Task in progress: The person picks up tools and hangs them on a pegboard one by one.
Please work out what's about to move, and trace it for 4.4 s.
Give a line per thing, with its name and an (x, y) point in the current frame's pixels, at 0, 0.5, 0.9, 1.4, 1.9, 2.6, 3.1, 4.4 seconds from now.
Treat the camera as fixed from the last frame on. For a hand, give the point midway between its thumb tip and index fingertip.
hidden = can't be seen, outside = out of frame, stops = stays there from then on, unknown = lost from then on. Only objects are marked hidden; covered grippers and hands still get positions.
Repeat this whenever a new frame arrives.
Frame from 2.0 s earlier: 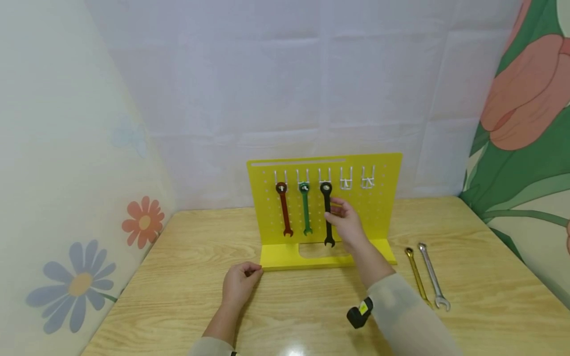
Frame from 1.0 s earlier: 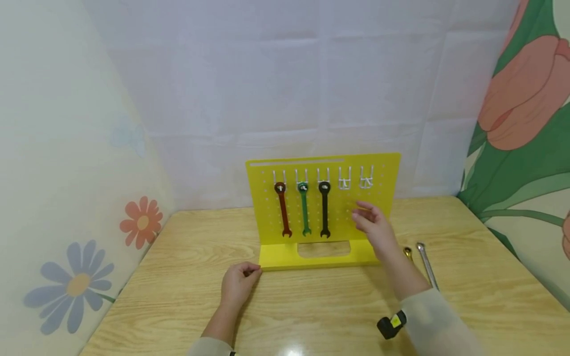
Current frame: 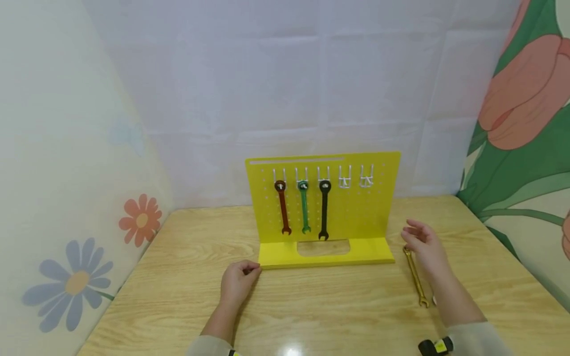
silver wrench: (430, 273) (430, 273) (430, 273) (430, 273) (430, 274) (429, 271) (431, 270) (395, 244)
right hand: (384, 224) (403, 234) (409, 245) (406, 254) (405, 257) (404, 255) (405, 250) (376, 224)

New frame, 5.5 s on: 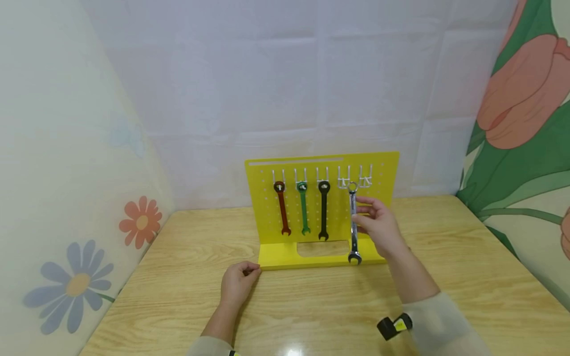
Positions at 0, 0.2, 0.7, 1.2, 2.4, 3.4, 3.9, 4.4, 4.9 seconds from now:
silver wrench: (354, 223) (349, 221) (346, 218) (346, 215) (343, 206) stops
right hand: (335, 208) (330, 207) (328, 206) (327, 204) (328, 202) (356, 214) (375, 225) (387, 236) (391, 246)

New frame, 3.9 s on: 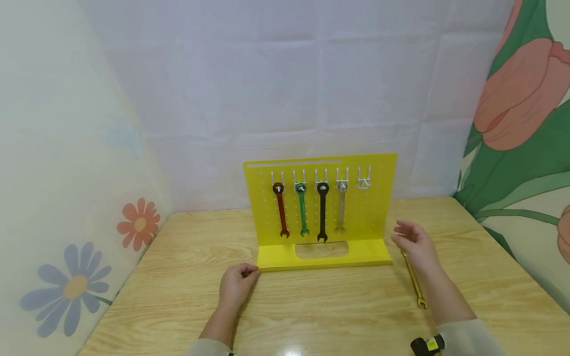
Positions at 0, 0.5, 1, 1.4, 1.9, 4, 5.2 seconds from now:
gold wrench: (412, 277) (412, 277) (412, 277) (412, 277) (414, 276) (400, 253) (375, 219)
right hand: (373, 226) (386, 237) (389, 247) (389, 256) (387, 262) (376, 235) (356, 206)

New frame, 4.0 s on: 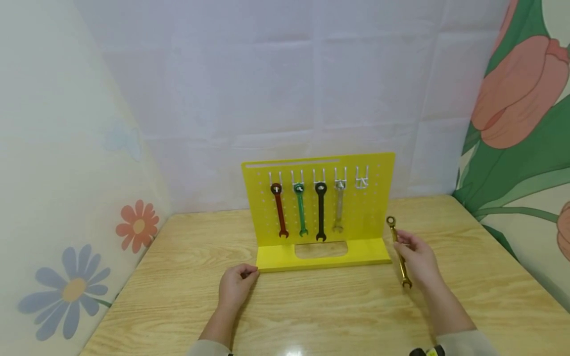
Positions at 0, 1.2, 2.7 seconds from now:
gold wrench: (399, 252) (373, 219) (366, 210)
right hand: (375, 234) (354, 206) (346, 201)

